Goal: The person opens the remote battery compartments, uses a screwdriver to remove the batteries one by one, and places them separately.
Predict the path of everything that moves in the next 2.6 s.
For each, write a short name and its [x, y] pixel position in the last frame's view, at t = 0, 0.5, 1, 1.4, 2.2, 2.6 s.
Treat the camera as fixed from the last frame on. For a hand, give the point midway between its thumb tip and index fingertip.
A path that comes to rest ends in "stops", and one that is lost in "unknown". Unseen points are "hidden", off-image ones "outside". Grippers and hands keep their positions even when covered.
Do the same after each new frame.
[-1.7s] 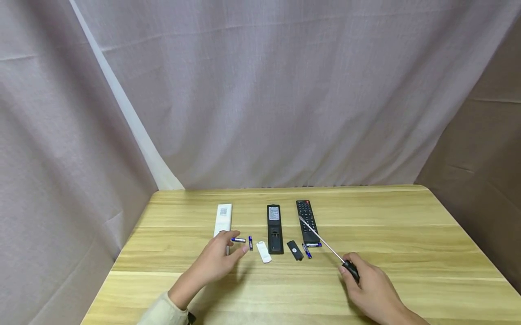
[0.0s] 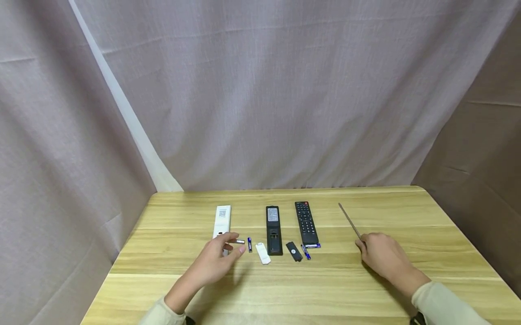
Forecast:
black and yellow screwdriver: [359, 237] [375, 230] [383, 228] stops
right hand: [367, 245] [383, 236] [389, 233] [387, 225] [348, 237] unknown

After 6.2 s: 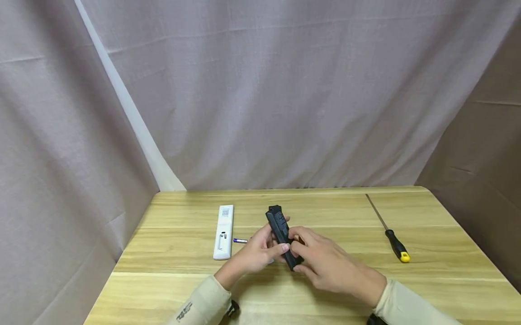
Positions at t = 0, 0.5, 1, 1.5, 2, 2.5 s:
wide black TV remote: [284, 239] [286, 239] [285, 240] [280, 237] [266, 240] [268, 241]
wide black battery cover: [293, 254] [293, 254] [295, 252] [297, 247] [319, 247] [339, 246]
left hand: [299, 230] [299, 232] [298, 233] [293, 230] [280, 234] [282, 235]
right hand: [302, 263] [299, 264] [302, 260] [301, 245] [323, 245] [347, 248]

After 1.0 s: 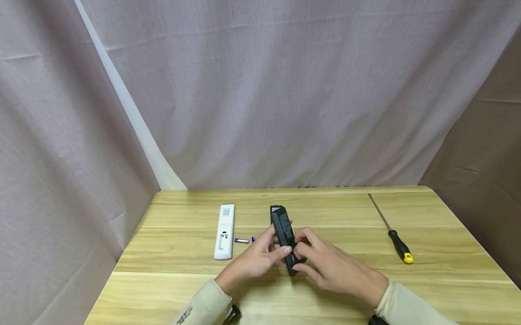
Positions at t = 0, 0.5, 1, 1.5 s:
wide black TV remote: [287, 241] [281, 237] [267, 240] [269, 242]
wide black battery cover: [296, 253] [299, 248] [321, 248] [342, 247]
left hand: [300, 234] [294, 230] [282, 234] [284, 236]
right hand: [303, 262] [303, 246] [325, 247] [349, 249]

